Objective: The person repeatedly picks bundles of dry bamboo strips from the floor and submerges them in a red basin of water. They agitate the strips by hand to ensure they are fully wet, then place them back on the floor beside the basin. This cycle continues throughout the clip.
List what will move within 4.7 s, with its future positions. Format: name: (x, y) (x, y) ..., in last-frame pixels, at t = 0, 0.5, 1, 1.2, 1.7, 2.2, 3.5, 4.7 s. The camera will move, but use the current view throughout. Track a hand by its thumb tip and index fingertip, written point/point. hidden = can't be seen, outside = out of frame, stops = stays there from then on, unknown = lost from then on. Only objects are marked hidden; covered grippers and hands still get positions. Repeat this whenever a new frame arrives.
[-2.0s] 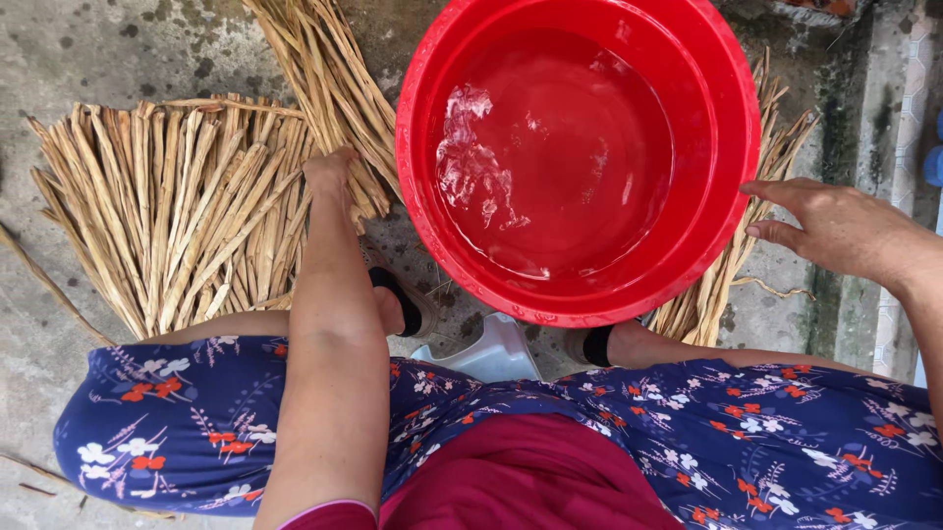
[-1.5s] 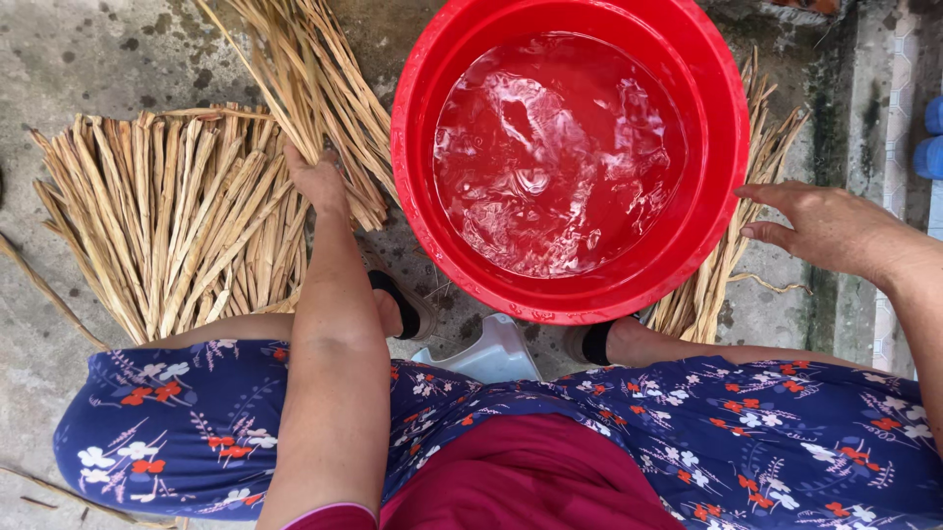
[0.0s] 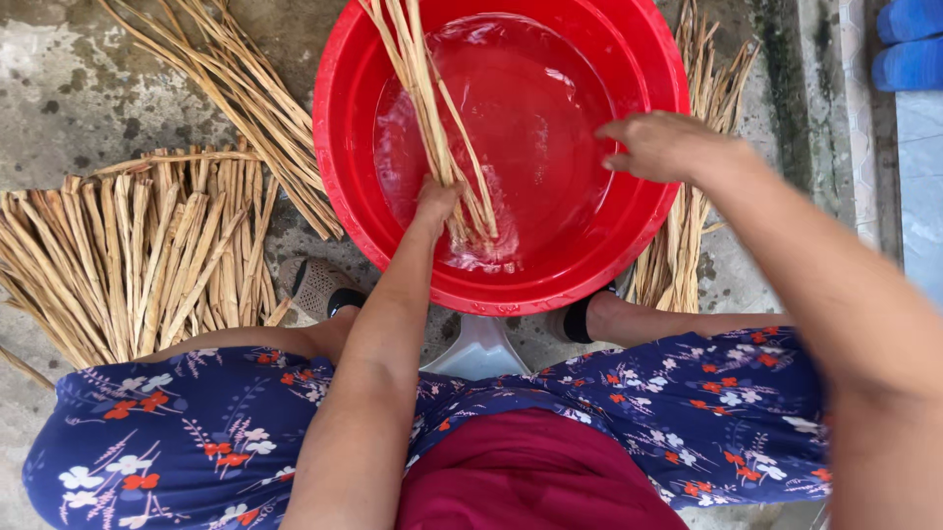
bundle of dry bamboo strips: (424, 110) (422, 94) (438, 100) (454, 102) (457, 131) (506, 155) (470, 154) (457, 167)
left hand: (468, 174)/(433, 165) (439, 167)/(450, 178) (442, 166)/(461, 176) (471, 176)/(491, 186) (467, 220)/(461, 202) (515, 242)/(509, 229) (483, 185)/(467, 185) (463, 168)/(481, 168)
right hand: (602, 165)/(599, 131) (442, 187)/(438, 188) (448, 195)/(450, 179) (471, 186)/(464, 189) (521, 177)/(527, 181) (508, 187)/(506, 197) (505, 157)/(502, 163) (463, 172)/(464, 156)

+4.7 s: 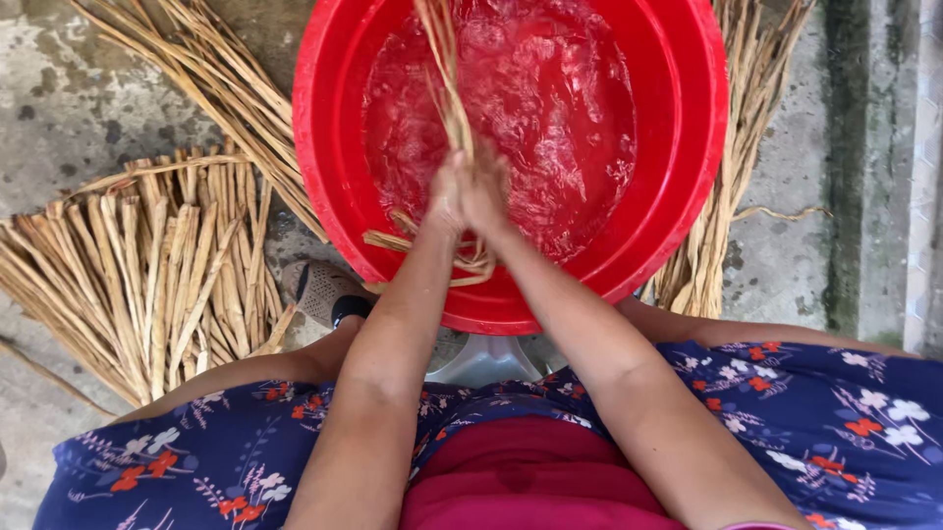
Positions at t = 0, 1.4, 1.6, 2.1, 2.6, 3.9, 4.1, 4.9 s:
bundle of dry bamboo strips: (458, 147) (424, 191) (408, 191) (504, 233) (496, 85) (457, 135) (469, 132) (438, 100)
left hand: (465, 148)/(485, 146) (453, 140)/(485, 148) (447, 134)/(462, 116) (502, 276)/(490, 224) (541, 91)/(539, 74) (489, 214)/(480, 221) (460, 178)/(460, 190) (426, 131)/(447, 149)
right hand: (465, 154)/(466, 134) (470, 164)/(472, 144) (457, 163)/(455, 141) (528, 148)/(521, 151) outside (469, 191)/(470, 193) (505, 182)/(505, 184) (444, 189)/(442, 157)

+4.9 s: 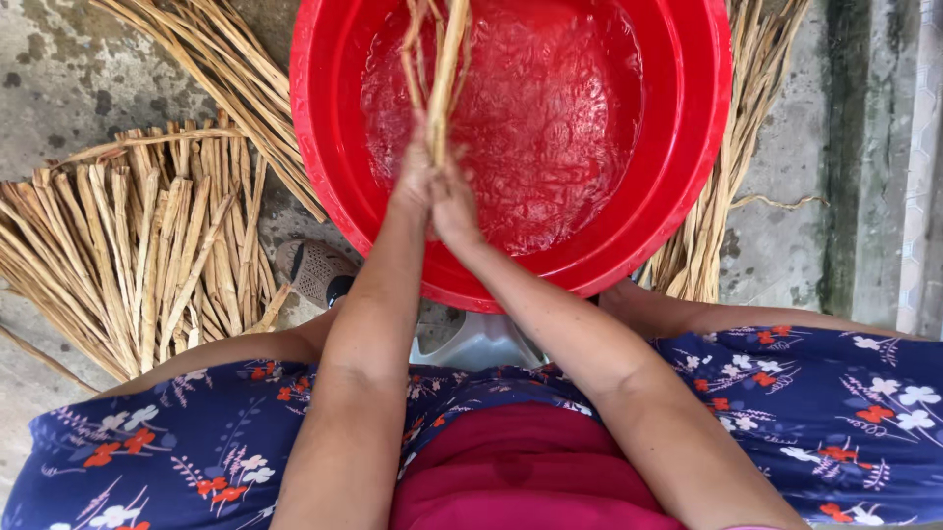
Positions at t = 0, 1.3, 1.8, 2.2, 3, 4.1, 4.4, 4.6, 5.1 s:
bundle of dry bamboo strips: (439, 81) (481, 130) (483, 137) (488, 120) (525, 154) (473, 113) (541, 189) (489, 112) (545, 182)
left hand: (427, 112)/(447, 133) (483, 174)/(471, 168) (491, 215)/(473, 209) (483, 205)/(489, 188) (440, 251)/(435, 242) (454, 228)/(450, 238) (457, 264)/(445, 261) (414, 213)/(414, 210) (481, 269)/(473, 255)
right hand: (444, 172)/(442, 141) (496, 186)/(494, 183) (496, 206)/(492, 202) (522, 162)/(520, 159) (630, 71)/(585, 70) (422, 144)/(417, 145) (602, 116)/(589, 114) (596, 113)/(590, 125) (587, 89)/(575, 91)

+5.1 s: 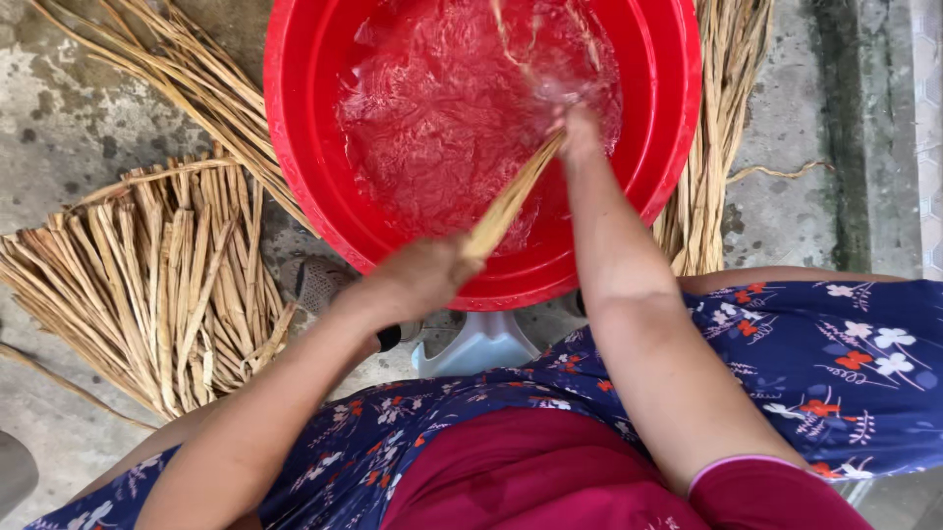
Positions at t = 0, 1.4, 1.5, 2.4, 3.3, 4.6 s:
bundle of dry bamboo strips: (528, 177) (491, 119) (530, 134) (442, 58) (486, 90) hidden
left hand: (467, 268)/(460, 256) (514, 235)/(502, 258) (525, 274)/(505, 291) (445, 168)/(444, 174) (448, 168)/(443, 173) (377, 6)/outside
right hand: (563, 80)/(552, 83) (505, 138)/(492, 138) (544, 120)/(533, 114) (442, 174)/(445, 171) (521, 169)/(509, 173) outside

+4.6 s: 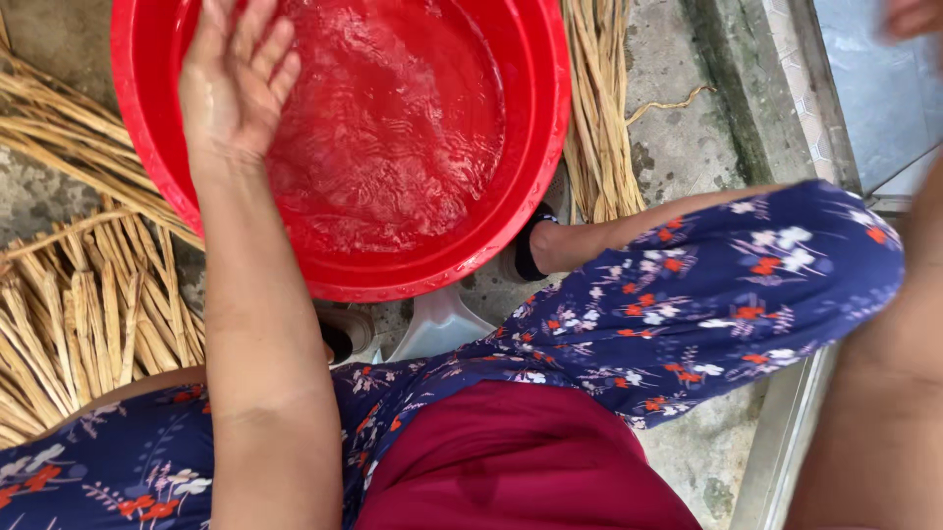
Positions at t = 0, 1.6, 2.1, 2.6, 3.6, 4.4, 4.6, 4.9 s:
bundle of dry bamboo strips: hidden (152, 196) (134, 167) outside (348, 92) (320, 94) (364, 85) (345, 105)
left hand: (206, 9)/outside (188, 230)/(183, 236) (208, 189)/(188, 218) outside/(4, 174) (362, 140)/(376, 153) (348, 138)/(374, 134) (360, 133)/(399, 137) (359, 138)/(385, 142)

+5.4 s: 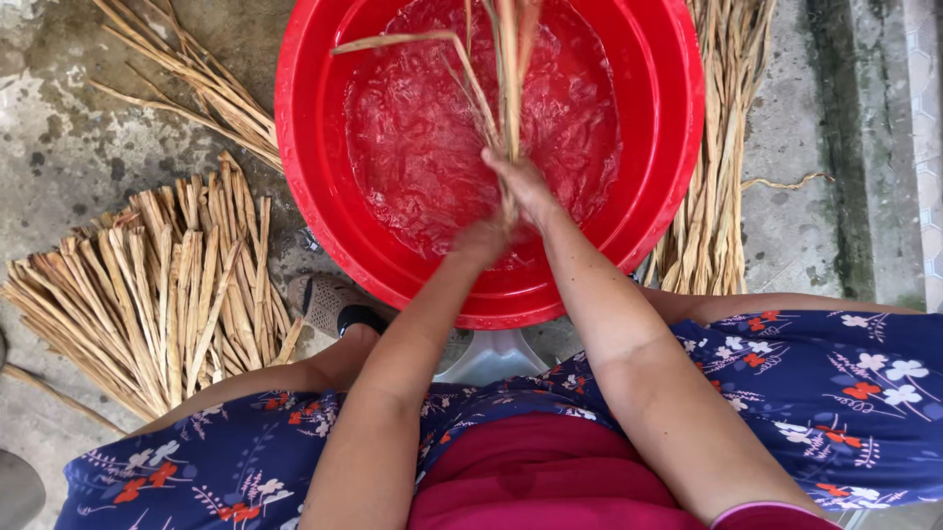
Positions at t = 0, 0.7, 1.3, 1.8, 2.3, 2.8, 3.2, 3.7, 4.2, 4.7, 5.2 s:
bundle of dry bamboo strips: (505, 110) (481, 135) (465, 138) (526, 158) (478, 136) (473, 149) (505, 169) (464, 176) (501, 120) (430, 139) (437, 148)
left hand: (511, 234)/(495, 206) (474, 150)/(503, 162) (485, 151)/(483, 147) (519, 203)/(524, 202) (470, 132)/(493, 128) (471, 145)/(488, 149) (531, 192)/(523, 210) (468, 189)/(476, 186) (506, 121)/(517, 123) (427, 141)/(403, 148) (440, 160)/(409, 144)
right hand: (499, 153)/(503, 154) (490, 138)/(499, 121) (491, 142)/(498, 133) (511, 153)/(514, 151) (468, 129)/(473, 101) (488, 136)/(498, 131) (496, 151)/(496, 148) (506, 118)/(496, 125) (576, 30)/(537, 32) (465, 168)/(485, 149) (457, 191)/(482, 159)

